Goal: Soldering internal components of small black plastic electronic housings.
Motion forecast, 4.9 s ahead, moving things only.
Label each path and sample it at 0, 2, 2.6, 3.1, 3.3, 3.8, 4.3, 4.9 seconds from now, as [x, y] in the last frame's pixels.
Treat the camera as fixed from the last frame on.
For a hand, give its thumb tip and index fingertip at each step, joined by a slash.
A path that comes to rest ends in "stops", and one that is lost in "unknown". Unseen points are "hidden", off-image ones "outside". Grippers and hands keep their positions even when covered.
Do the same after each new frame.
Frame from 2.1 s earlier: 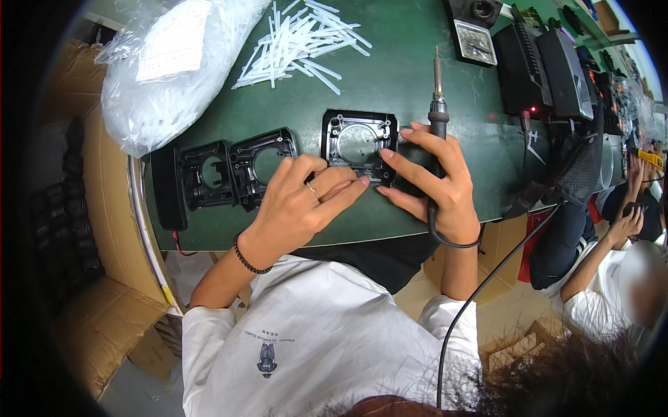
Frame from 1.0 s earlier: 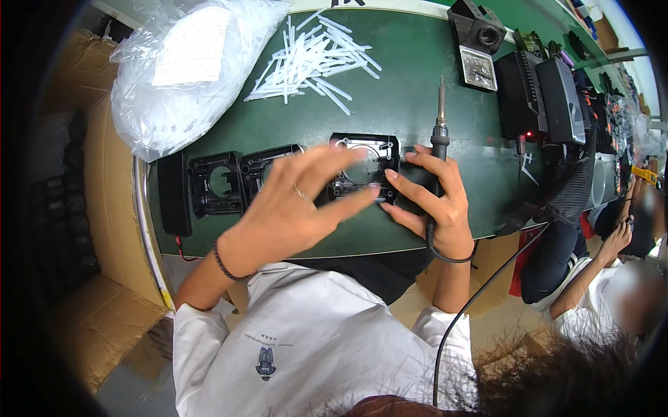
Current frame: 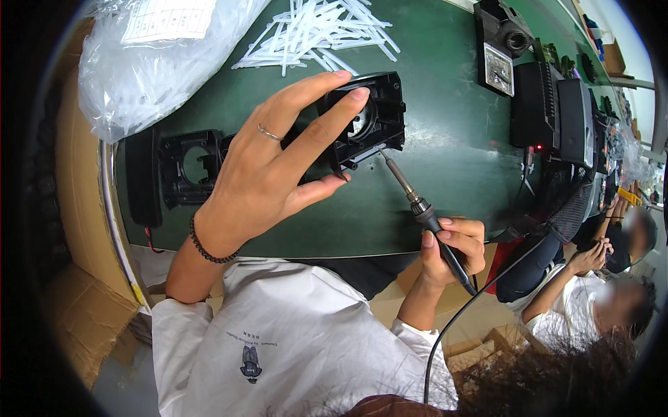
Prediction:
soldering iron: [423, 212] [411, 219] [423, 219] [450, 214] [473, 206] [482, 184] [474, 178] [447, 143]
black plastic housing: [363, 120] [363, 119] [364, 121] [380, 123] [401, 101] outside stops
black plastic housing: [229, 148] [229, 148] [229, 148] [229, 148] [229, 148] [229, 148] [286, 165] [353, 170]
left hand: [325, 174]/[368, 96] [325, 179]/[366, 101] [325, 179]/[366, 102] [327, 173]/[360, 92] [352, 143]/[365, 37] [395, 77]/outside [284, 211]/[277, 151] [327, 89]/[333, 73]
right hand: [420, 230]/[443, 233] [414, 243]/[436, 238] [423, 249]/[444, 242] [454, 241]/[468, 241] [470, 227]/[480, 232] [472, 212]/[483, 209] [449, 222]/[453, 204] [372, 209]/[386, 160]

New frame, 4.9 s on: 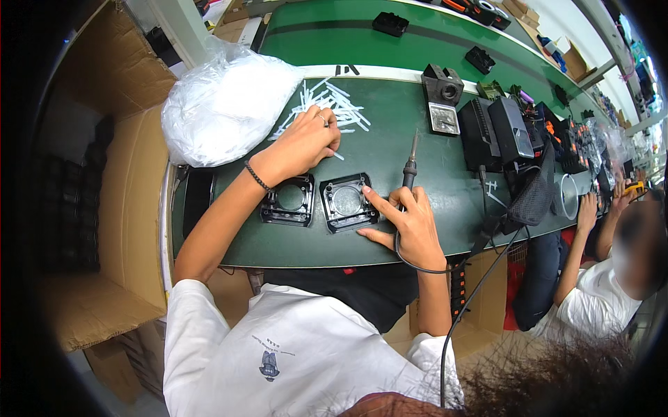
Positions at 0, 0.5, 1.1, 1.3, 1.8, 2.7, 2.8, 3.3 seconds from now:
soldering iron: [409, 175] [431, 193] [430, 195] [431, 194] [430, 194] [447, 211] [440, 217] [412, 230]
black plastic housing: [349, 202] [368, 206] [370, 207] [370, 207] [369, 207] [371, 191] [361, 175] [354, 165]
translucent white plastic strip: [336, 154] [349, 186] [366, 227] [367, 228] [366, 229] [367, 204] [367, 200] [360, 190]
left hand: [329, 155]/[332, 143] [346, 229]/[365, 216] [358, 241]/[369, 232] [357, 241]/[368, 232] [348, 243]/[365, 233] [340, 226]/[368, 175] [340, 214]/[359, 159] [331, 209]/[353, 153]
right hand: [366, 233]/[368, 191] [381, 239]/[389, 202] [381, 240]/[389, 205] [380, 239]/[388, 206] [380, 240]/[388, 207] [454, 270]/[452, 234] [466, 263]/[459, 240] [414, 243]/[430, 240]

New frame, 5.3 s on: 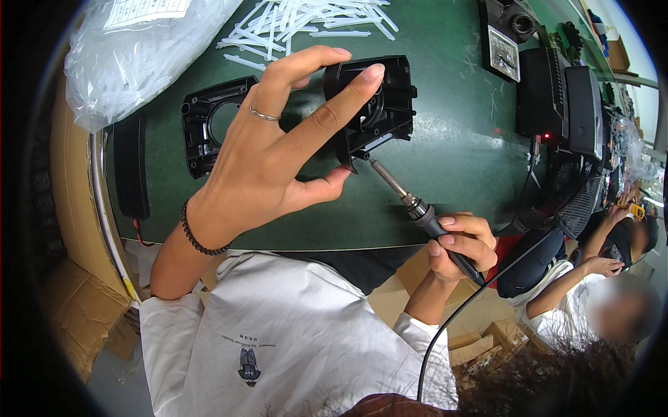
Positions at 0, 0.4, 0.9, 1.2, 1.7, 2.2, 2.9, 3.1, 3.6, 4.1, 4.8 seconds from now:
soldering iron: [421, 213] [419, 213] [455, 207] [477, 192] [482, 175] [477, 170] [454, 139] [437, 129] [435, 129] [437, 129] [451, 194]
black plastic housing: [371, 107] [371, 108] [374, 105] [410, 13] outside stops
black plastic housing: [217, 125] [217, 125] [217, 125] [217, 125] [217, 125] [217, 125] [217, 125] [336, 149] [336, 149] [338, 148] [307, 102]
translucent white plastic strip: hidden hidden hidden hidden hidden hidden [331, 177] [334, 176] [337, 178] [335, 178] [318, 140]
left hand: [319, 165]/[375, 83] [321, 165]/[376, 86] [323, 162]/[381, 82] [381, 47]/outside [256, 120]/[255, 48] [246, 121]/[264, 92] [288, 179]/[311, 169] [308, 197]/[338, 185] [308, 201]/[338, 187] [275, 197]/[315, 187] [288, 164]/[286, 80]
right hand: [422, 241]/[443, 237] [421, 241]/[441, 237] [450, 243]/[469, 236] [472, 224]/[486, 223] [471, 207]/[484, 206] [464, 204]/[479, 195] [384, 193]/[395, 161] [363, 195]/[369, 154] [361, 198]/[364, 155] [364, 197]/[367, 156] [439, 235]/[462, 237]

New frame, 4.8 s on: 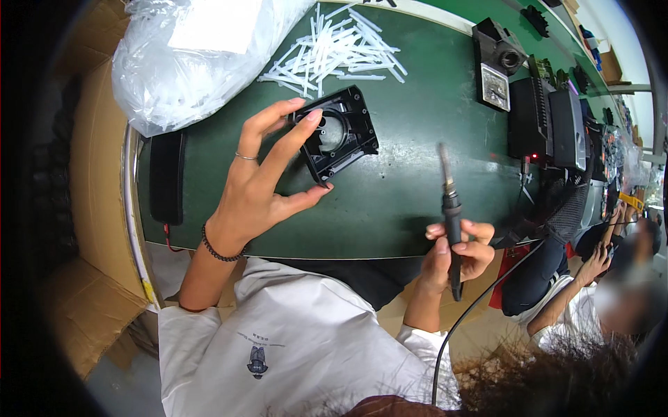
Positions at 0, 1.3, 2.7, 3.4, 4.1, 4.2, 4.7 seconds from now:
soldering iron: [451, 208] [414, 209] [411, 210] [410, 218] [400, 223] [400, 223] [422, 221]
right hand: [442, 243]/[462, 245] [416, 231]/[437, 229] [420, 235]/[437, 231] [423, 245]/[443, 236] [410, 249]/[433, 236] [410, 248]/[433, 236] [429, 251]/[450, 239]

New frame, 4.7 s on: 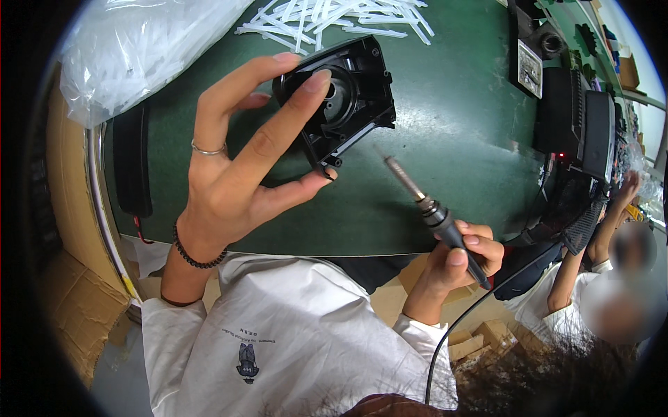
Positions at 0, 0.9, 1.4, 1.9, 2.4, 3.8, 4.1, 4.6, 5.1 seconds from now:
soldering iron: [436, 217] [496, 188] [531, 179] [568, 186] [586, 85] hidden hidden [572, 67] [572, 67]
black plastic housing: hidden hidden hidden hidden hidden hidden hidden [376, 194] [447, 132]
black plastic housing: hidden hidden hidden hidden hidden hidden hidden [298, 172] [340, 160]
black plastic housing: hidden hidden hidden hidden hidden hidden hidden [229, 159] [251, 131]
left hand: [314, 168]/[318, 84] outside unknown
right hand: [443, 255]/[466, 239] [467, 199]/[479, 197] [519, 198]/[520, 186] [555, 203]/[558, 197] [578, 114]/[579, 104] [486, 145]/[494, 125] [370, 189]/[411, 139] [339, 219]/[410, 124] [439, 166]/[436, 77]

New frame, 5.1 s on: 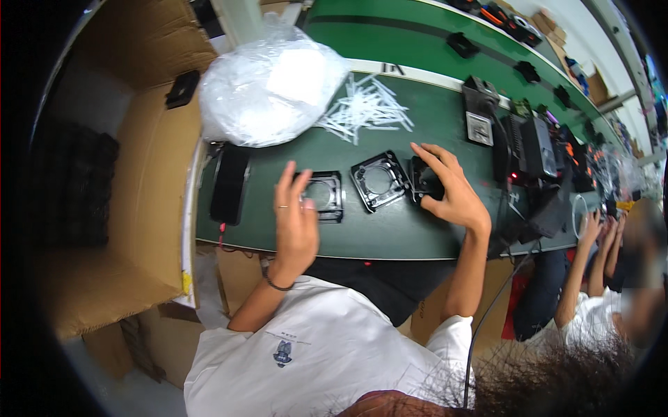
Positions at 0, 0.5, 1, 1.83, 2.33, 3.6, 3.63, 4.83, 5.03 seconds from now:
soldering iron: [494, 113] [494, 113] [494, 113] [494, 113] [494, 113] [494, 113] [494, 113] [499, 127] [499, 175]
black plastic housing: [429, 179] [421, 209] [417, 205] [420, 201] [427, 209] [427, 215] [428, 215] [435, 193] [432, 179]
black plastic housing: [183, 90] [190, 84] [177, 121] [279, 184] stops
translucent white plastic strip: hidden hidden hidden hidden [391, 146] [420, 239] [420, 239] [434, 212] hidden
left hand: [308, 201]/[307, 172] [187, 102]/[173, 90] [185, 144]/[175, 135] [306, 216]/[300, 166] [383, 234]/[399, 199] [397, 236]/[422, 192] [398, 236]/[422, 192] [411, 221]/[429, 174] [414, 212]/[435, 163]
right hand: [428, 201]/[417, 149] [400, 236]/[431, 174] [399, 234]/[428, 178] [395, 225]/[408, 177] [399, 148]/[400, 143] [426, 253]/[414, 241] [427, 254]/[415, 241] [517, 140]/[512, 126] [503, 208]/[512, 205]

